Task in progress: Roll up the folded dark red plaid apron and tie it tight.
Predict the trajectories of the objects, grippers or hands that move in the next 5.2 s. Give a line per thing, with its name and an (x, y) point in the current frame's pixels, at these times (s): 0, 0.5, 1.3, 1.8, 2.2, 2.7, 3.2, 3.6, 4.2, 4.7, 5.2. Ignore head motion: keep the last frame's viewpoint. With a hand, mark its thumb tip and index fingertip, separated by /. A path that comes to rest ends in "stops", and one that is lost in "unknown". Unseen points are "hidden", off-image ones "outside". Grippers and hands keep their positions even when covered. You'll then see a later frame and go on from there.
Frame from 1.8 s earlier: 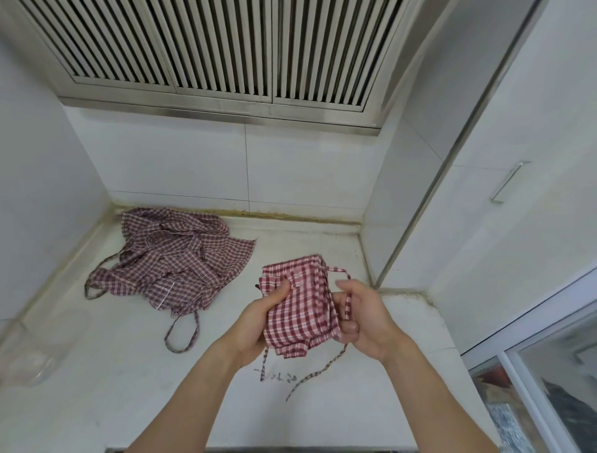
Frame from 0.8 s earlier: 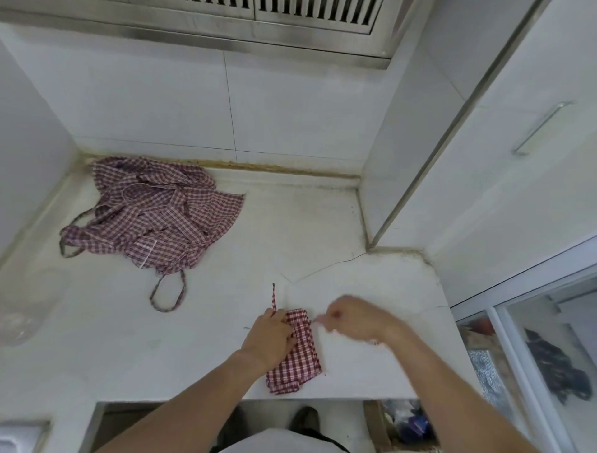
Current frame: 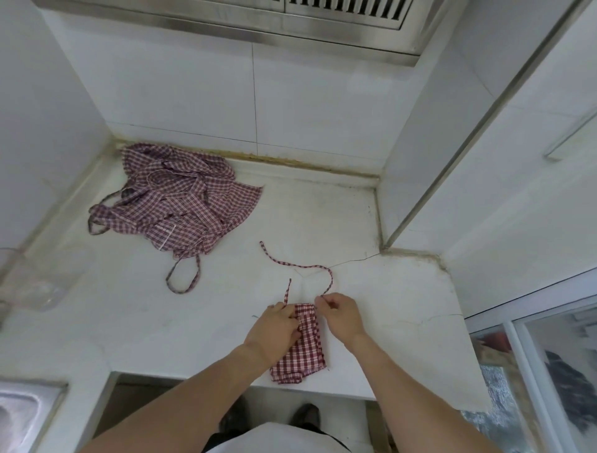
rolled dark red plaid apron: (301, 346) (291, 358) (291, 360) (283, 360) (286, 361) (286, 364) (298, 336) (304, 333) (314, 332) (313, 328) (316, 339)
left hand: (300, 324)/(297, 323) (297, 317)/(291, 324) (285, 323)/(282, 319) (282, 332)/(280, 321) (285, 331)/(288, 342) (284, 360)/(280, 354) (297, 345)/(281, 328) (300, 336)/(279, 323) (303, 330)/(276, 342) (303, 324)/(287, 321) (301, 314)/(282, 335)
right hand: (316, 300)/(319, 312) (299, 324)/(290, 334) (285, 317)/(293, 342) (288, 313)/(293, 338) (286, 316)/(291, 309) (285, 343)/(285, 353) (307, 324)/(307, 338) (326, 317)/(326, 330) (366, 329)/(371, 349) (326, 325)/(328, 324) (344, 325)/(342, 327)

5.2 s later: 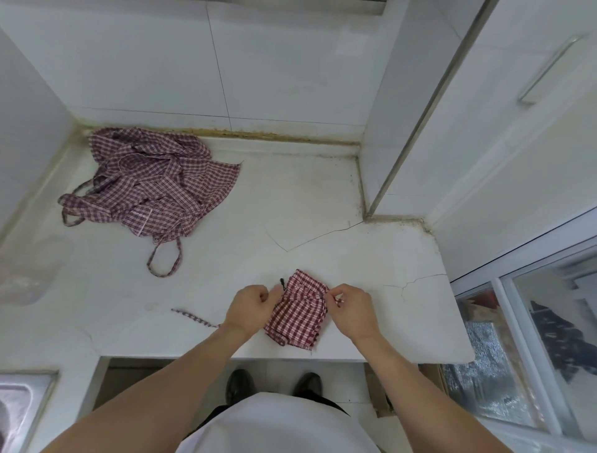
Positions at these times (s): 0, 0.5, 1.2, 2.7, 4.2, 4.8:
rolled dark red plaid apron: (299, 309) (303, 313) (305, 324) (306, 324) (298, 332) (297, 322)
left hand: (282, 286)/(263, 307) (306, 276)/(314, 289) (313, 310)/(316, 314) (315, 299)/(319, 308) (301, 297)/(298, 303) (298, 285)/(299, 298)
right hand: (327, 294)/(326, 296) (325, 291)/(327, 295) (308, 292)/(308, 293) (311, 288)/(303, 285) (308, 311)/(308, 306) (303, 307)/(304, 306)

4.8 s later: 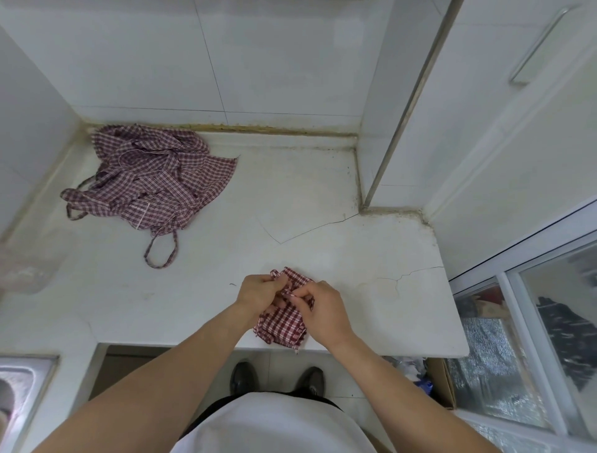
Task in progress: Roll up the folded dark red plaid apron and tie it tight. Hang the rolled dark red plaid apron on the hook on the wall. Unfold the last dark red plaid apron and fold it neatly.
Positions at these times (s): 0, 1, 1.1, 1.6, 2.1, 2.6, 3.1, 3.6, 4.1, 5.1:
rolled dark red plaid apron: (285, 313) (296, 305) (304, 287) (316, 300) (379, 197) (579, 90) outside outside outside outside
left hand: (287, 276)/(288, 289) (276, 250)/(286, 261) (270, 248)/(281, 255) (293, 233)/(301, 245) (419, 128)/(410, 148) outside outside outside (525, 27)/(517, 43) (184, 238)/(188, 229)
right hand: (291, 297)/(292, 297) (312, 293)/(305, 305) (314, 285)/(311, 298) (339, 276)/(346, 298) (439, 168)/(445, 161) outside outside outside outside (184, 240)/(185, 202)

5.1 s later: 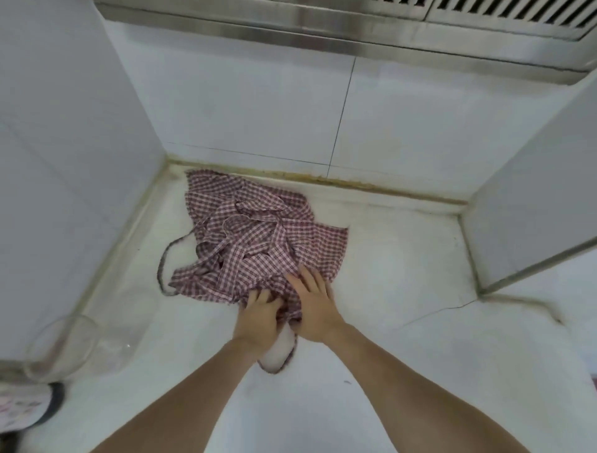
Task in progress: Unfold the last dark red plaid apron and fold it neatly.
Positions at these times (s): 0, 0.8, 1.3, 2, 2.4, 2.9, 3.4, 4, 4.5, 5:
dark red plaid apron with white-trimmed pocket: (257, 245) (445, 378) outside hidden hidden hidden hidden hidden hidden outside
left hand: (284, 315)/(284, 301) (348, 399)/(353, 410) (380, 205)/(376, 180) unknown
right hand: (287, 320)/(288, 271) (463, 432)/(463, 437) outside unknown

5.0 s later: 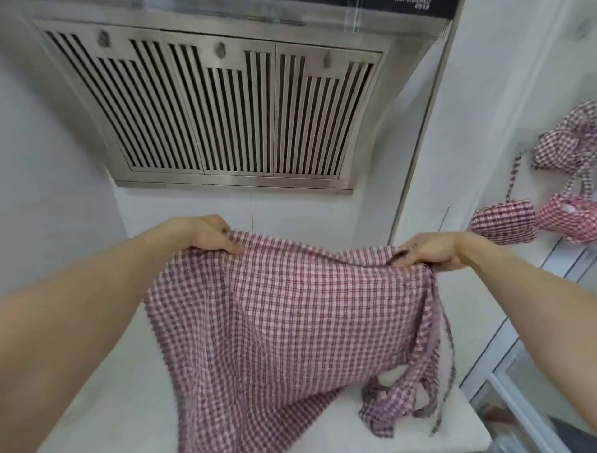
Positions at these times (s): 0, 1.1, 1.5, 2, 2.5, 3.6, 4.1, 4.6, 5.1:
dark red plaid apron with white-trimmed pocket: (294, 322) (272, 366) (272, 370) (291, 374) (290, 373) (285, 372) (291, 393) (282, 396) (259, 416)
left hand: (245, 254)/(228, 249) outside/(290, 411) outside/(268, 425) (262, 426)/(259, 423) (229, 405)/(235, 397) (186, 381)/(189, 386) (199, 343)/(189, 347) (212, 440)/(187, 413) (182, 393)/(169, 381)
right hand: (398, 270)/(399, 271) (317, 412)/(320, 410) (342, 452)/(349, 428) (361, 423)/(363, 400) (341, 402)/(332, 406) (369, 421)/(373, 400) (364, 346)/(377, 347) (303, 432)/(318, 395) (312, 371)/(309, 372)

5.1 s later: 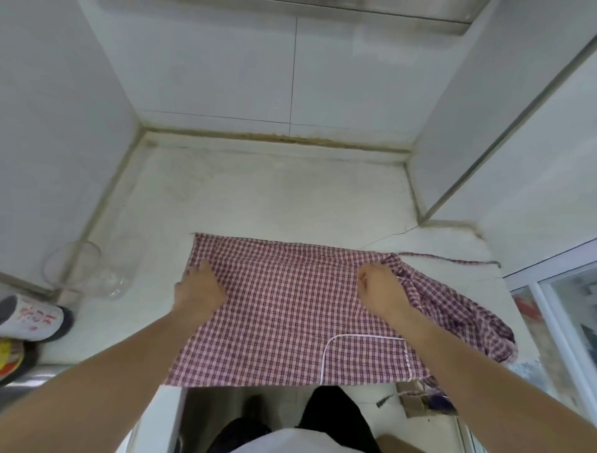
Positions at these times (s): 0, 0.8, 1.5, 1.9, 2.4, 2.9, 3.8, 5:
dark red plaid apron with white-trimmed pocket: (303, 315) (294, 301) (279, 305) (270, 290) (264, 287) (264, 284) (301, 263) (297, 278)
left hand: (221, 284)/(205, 270) (209, 243)/(202, 250) (209, 238)/(189, 239) (202, 215)/(208, 218) (210, 196)/(218, 195) (202, 191)/(208, 190) (199, 184)/(201, 203) (189, 260)/(175, 270)
right hand: (363, 279)/(358, 278) (325, 245)/(337, 247) (307, 257)/(311, 249) (297, 247)/(300, 238) (288, 232)/(294, 246) (296, 243)/(315, 250) (335, 228)/(338, 230) (317, 230)/(327, 235)

